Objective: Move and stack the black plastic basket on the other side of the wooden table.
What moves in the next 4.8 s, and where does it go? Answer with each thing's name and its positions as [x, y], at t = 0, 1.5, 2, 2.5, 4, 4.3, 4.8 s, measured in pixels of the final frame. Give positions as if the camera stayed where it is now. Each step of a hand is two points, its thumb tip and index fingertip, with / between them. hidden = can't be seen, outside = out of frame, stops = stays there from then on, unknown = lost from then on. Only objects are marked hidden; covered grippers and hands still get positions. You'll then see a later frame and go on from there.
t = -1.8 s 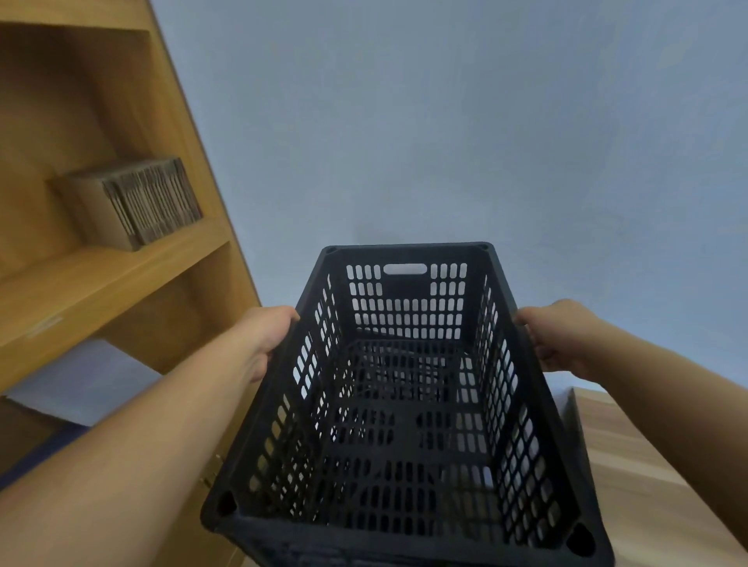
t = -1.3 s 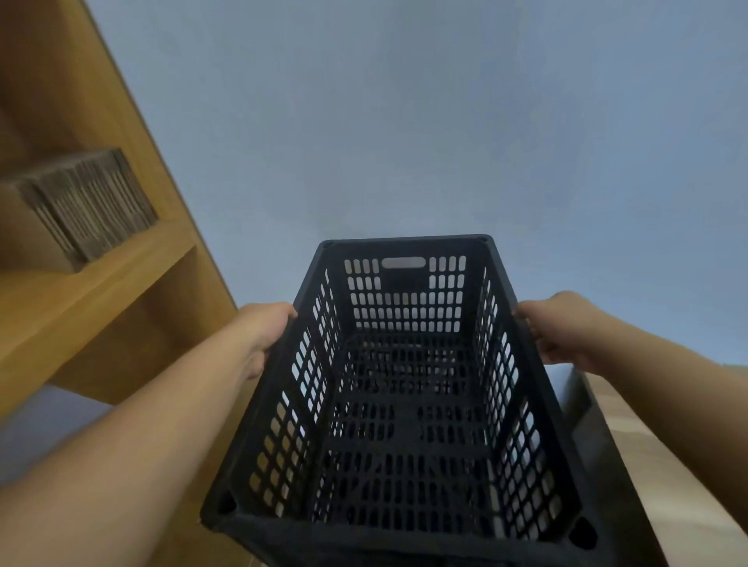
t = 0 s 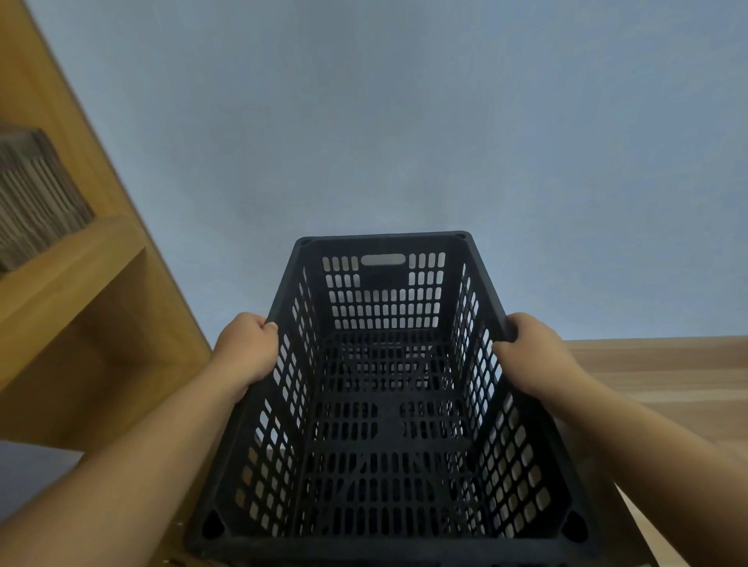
left hand: [268, 323]/[272, 350] [272, 317]/[280, 335] [281, 312]/[277, 311] [287, 312]/[284, 315] [289, 354]/[296, 360] [324, 377]/[313, 375] [351, 341]/[313, 305]
right hand: [502, 342]/[495, 334] [499, 341]/[487, 335] [503, 334]/[501, 335] [506, 338]/[508, 336] [499, 312]/[499, 301] [508, 297]/[503, 281] [530, 336]/[541, 287]

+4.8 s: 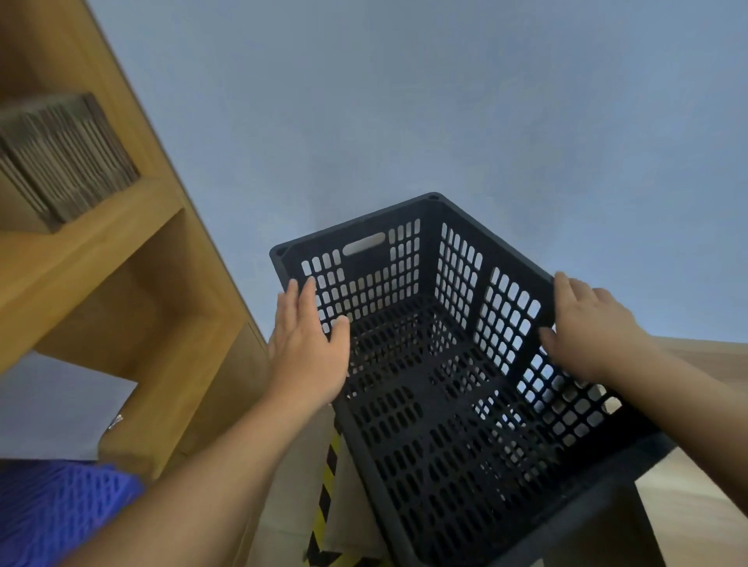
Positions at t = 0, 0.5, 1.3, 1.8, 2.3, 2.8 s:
left hand: [343, 312]/[310, 273] [340, 265]/[328, 230] [323, 268]/[316, 230] [318, 291]/[291, 258] [342, 304]/[298, 277] [331, 300]/[318, 272]
right hand: [542, 325]/[565, 272] [543, 409]/[619, 377] [545, 421]/[544, 406] [581, 344]/[573, 340] [588, 284]/[577, 258] [632, 329]/[644, 291]

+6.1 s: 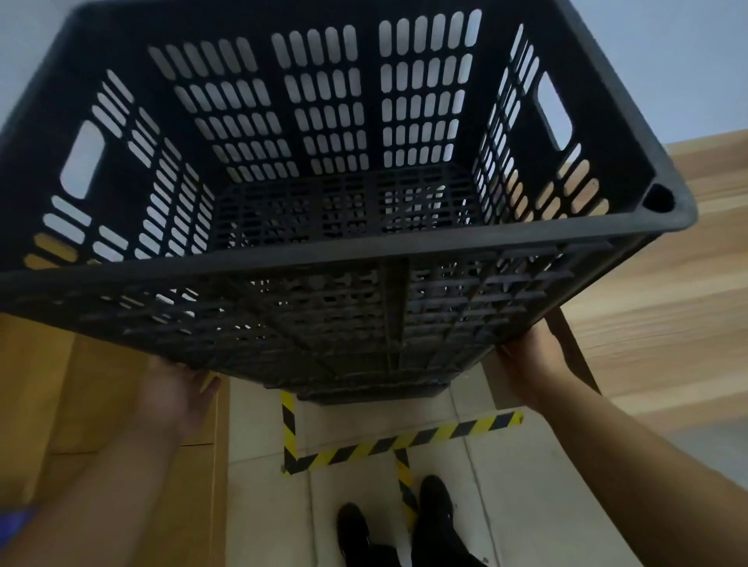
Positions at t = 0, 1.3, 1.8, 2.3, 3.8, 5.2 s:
left hand: [189, 340]/[198, 323] [253, 365]/[266, 347] [265, 368]/[270, 357] [271, 382]/[280, 370] [122, 353]/[175, 337] outside
right hand: [502, 322]/[493, 317] [462, 379]/[458, 372] [462, 394]/[452, 392] [483, 363]/[473, 359] [559, 293]/[523, 296] [646, 147]/[625, 96]

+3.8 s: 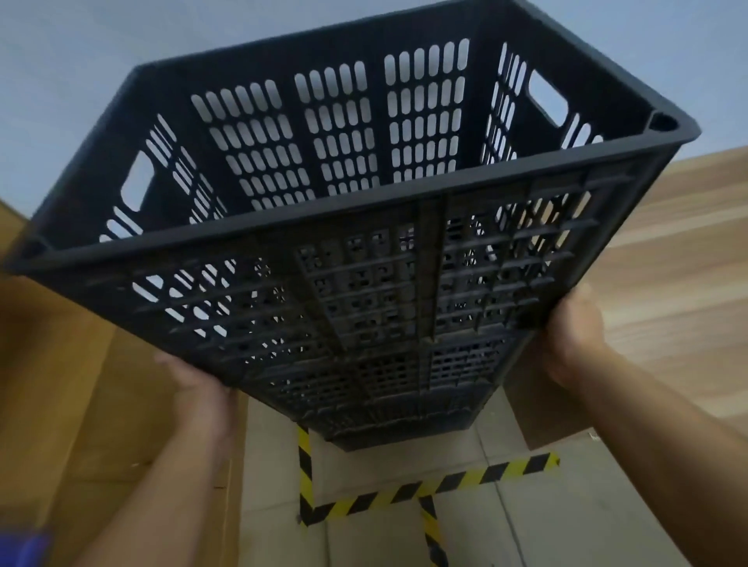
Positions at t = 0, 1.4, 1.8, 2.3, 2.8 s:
left hand: [149, 342]/[197, 343] [42, 200]/[49, 182] [56, 180]/[61, 167] [49, 197]/[57, 184] [74, 186]/[62, 185]
right hand: [570, 286]/[535, 293] [619, 109]/[594, 72] [616, 86]/[585, 64] [625, 97]/[593, 90] [609, 79]/[636, 69]

